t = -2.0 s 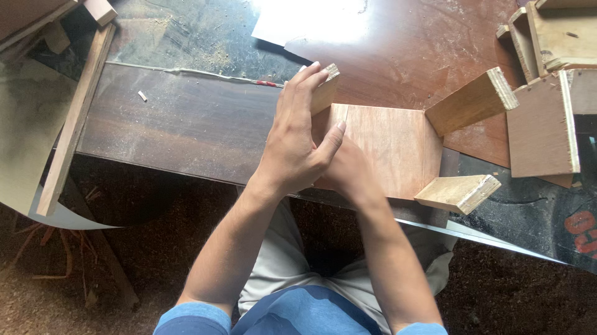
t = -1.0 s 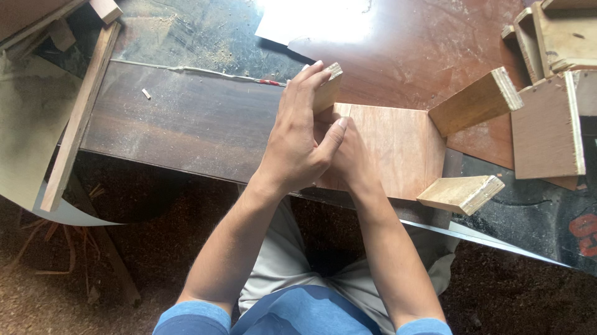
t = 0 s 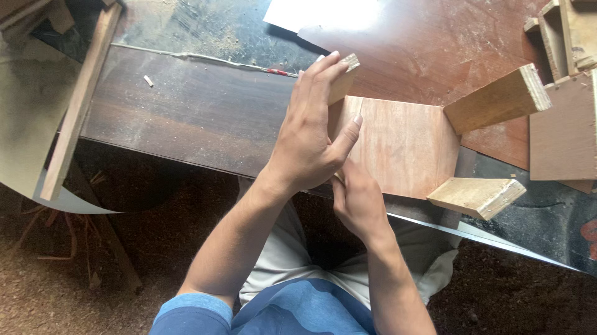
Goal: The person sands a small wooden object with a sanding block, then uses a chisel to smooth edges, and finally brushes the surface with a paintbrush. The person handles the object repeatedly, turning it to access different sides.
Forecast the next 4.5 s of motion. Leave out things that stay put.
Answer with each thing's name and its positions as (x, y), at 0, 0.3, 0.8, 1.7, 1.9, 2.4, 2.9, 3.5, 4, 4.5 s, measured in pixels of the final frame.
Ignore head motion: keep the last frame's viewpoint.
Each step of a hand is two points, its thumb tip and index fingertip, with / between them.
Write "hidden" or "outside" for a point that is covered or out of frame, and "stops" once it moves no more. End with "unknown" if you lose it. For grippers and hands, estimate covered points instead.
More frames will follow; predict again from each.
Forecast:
small four-legged plywood stool: (393, 146) (388, 147) (391, 147) (399, 148) (396, 148) (393, 149) (398, 149) (389, 151) (390, 158) (381, 177)
folded yellow sandpaper: (340, 177) (353, 191) (335, 198) (355, 134) (360, 119) (374, 144) (352, 165) (403, 136) (361, 131) (340, 160)
left hand: (355, 121)/(342, 64) (352, 118)/(339, 63) (351, 117)/(337, 61) (353, 117)/(339, 64) (352, 118)/(340, 65) (354, 118)/(342, 65) (356, 118)/(343, 61) (354, 122)/(339, 68) (346, 133)/(356, 119) (306, 163)/(306, 154)
right hand: (335, 175)/(332, 155) (362, 202)/(347, 179) (370, 213)/(336, 202) (350, 160)/(334, 153) (378, 142)/(356, 131) (393, 170)/(368, 153) (369, 191)/(356, 171) (375, 152)/(391, 139) (359, 149)/(364, 137) (344, 183)/(333, 163)

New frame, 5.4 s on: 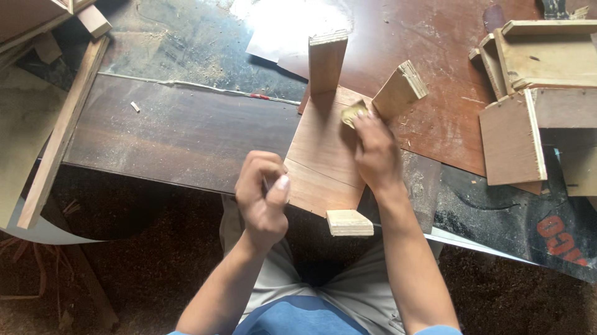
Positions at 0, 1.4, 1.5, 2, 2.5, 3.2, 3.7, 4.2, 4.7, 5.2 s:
small four-legged plywood stool: (331, 152) (331, 146) (330, 146) (341, 163) (346, 159) stops
folded yellow sandpaper: (355, 115) (347, 101) (347, 103) (376, 119) (335, 142) (349, 130) (307, 164) (316, 196) (345, 139) (317, 184)
left hand: (283, 181)/(281, 182) (316, 177)/(309, 184) (317, 177)/(310, 183) (316, 181)/(309, 187) (315, 181)/(306, 188) (312, 182)/(307, 185) stops
right hand: (361, 132)/(353, 116) (351, 116)/(351, 103) (352, 112)/(354, 103) (376, 144)/(380, 141) (339, 157)/(340, 146) (355, 156)/(352, 135) (325, 175)/(315, 156) (327, 186)/(317, 176) (351, 153)/(344, 144) (344, 182)/(338, 171)

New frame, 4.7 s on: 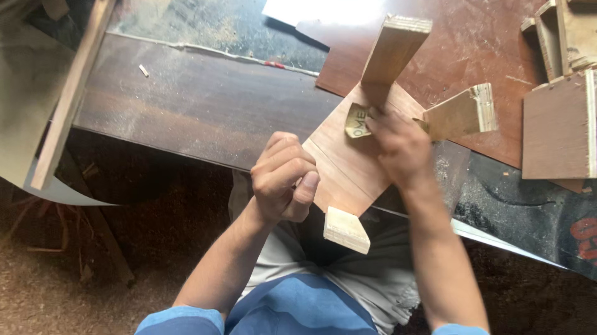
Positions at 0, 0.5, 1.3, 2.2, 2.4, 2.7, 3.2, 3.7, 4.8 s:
folded yellow sandpaper: (360, 122) (326, 170) (358, 181) (389, 166) (382, 172) (376, 168) (364, 140) (354, 145) (317, 164)
right hand: (366, 138)/(359, 128) (355, 169)/(350, 157) (376, 189)/(374, 174) (392, 194)/(389, 176) (382, 192)/(381, 179) (381, 183)/(382, 170) (375, 158)/(380, 143) (365, 159)/(358, 146) (346, 169)/(322, 164)

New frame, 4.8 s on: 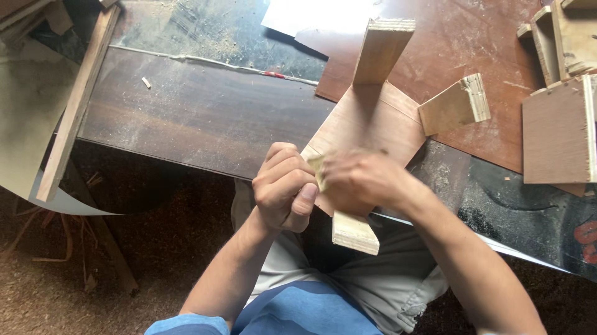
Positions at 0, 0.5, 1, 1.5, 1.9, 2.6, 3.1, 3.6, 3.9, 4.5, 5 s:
small four-legged plywood stool: (361, 149) (360, 147) (358, 147) (355, 147) (353, 148) (355, 147) (349, 148) (351, 147) (354, 147) stops
folded yellow sandpaper: (319, 170) (375, 135) (355, 183) (391, 146) (389, 155) (368, 103) (314, 142) (345, 108) (332, 139) (338, 172) (380, 159)
right hand: (347, 174)/(324, 170) (374, 160)/(364, 155) (379, 187)/(368, 177) (386, 160)/(377, 157) (395, 186)/(382, 176) (368, 136)/(370, 125) (336, 148)/(328, 137) (345, 141)/(341, 133) (339, 156)/(335, 149) (365, 177)/(349, 176) (390, 172)/(377, 170)

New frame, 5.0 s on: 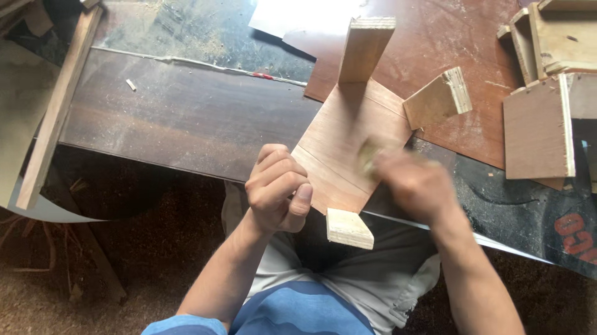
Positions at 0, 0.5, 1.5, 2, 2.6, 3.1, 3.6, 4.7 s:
folded yellow sandpaper: (371, 157) (366, 143) (339, 165) (318, 110) (301, 138) (324, 94) (298, 135) hidden
right hand: (382, 169)/(369, 168) (371, 159)/(370, 156) (360, 184)/(345, 172) (325, 144)/(315, 121) (322, 144)/(309, 132) (327, 120)/(326, 109) (325, 143)/(311, 126) (327, 182)/(316, 169)

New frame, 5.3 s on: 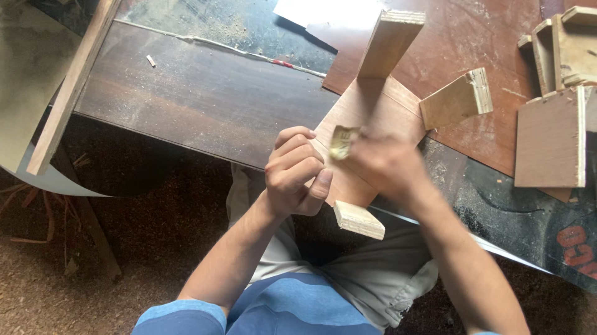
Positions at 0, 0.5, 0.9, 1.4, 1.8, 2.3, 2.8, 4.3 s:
small four-legged plywood stool: (365, 142) (368, 142) (370, 142) (370, 143) (367, 145) (365, 156) (390, 169) (416, 176)
folded yellow sandpaper: (343, 142) (354, 125) (382, 95) (357, 112) (340, 132) (351, 128) (414, 124) (408, 68)
left hand: (328, 170)/(319, 177) (331, 173)/(319, 179) (329, 174)/(319, 180) (331, 178)/(319, 182) (328, 176)/(318, 180) (326, 180)/(315, 187) (430, 278)/(414, 268) (380, 86)/(390, 62)
right hand: (359, 166)/(346, 155) (368, 129)/(367, 125) (380, 119)/(375, 116) (371, 137)/(367, 133) (360, 139)/(357, 134) (367, 147)/(357, 140) (436, 148)/(430, 131) (408, 94)/(409, 71)

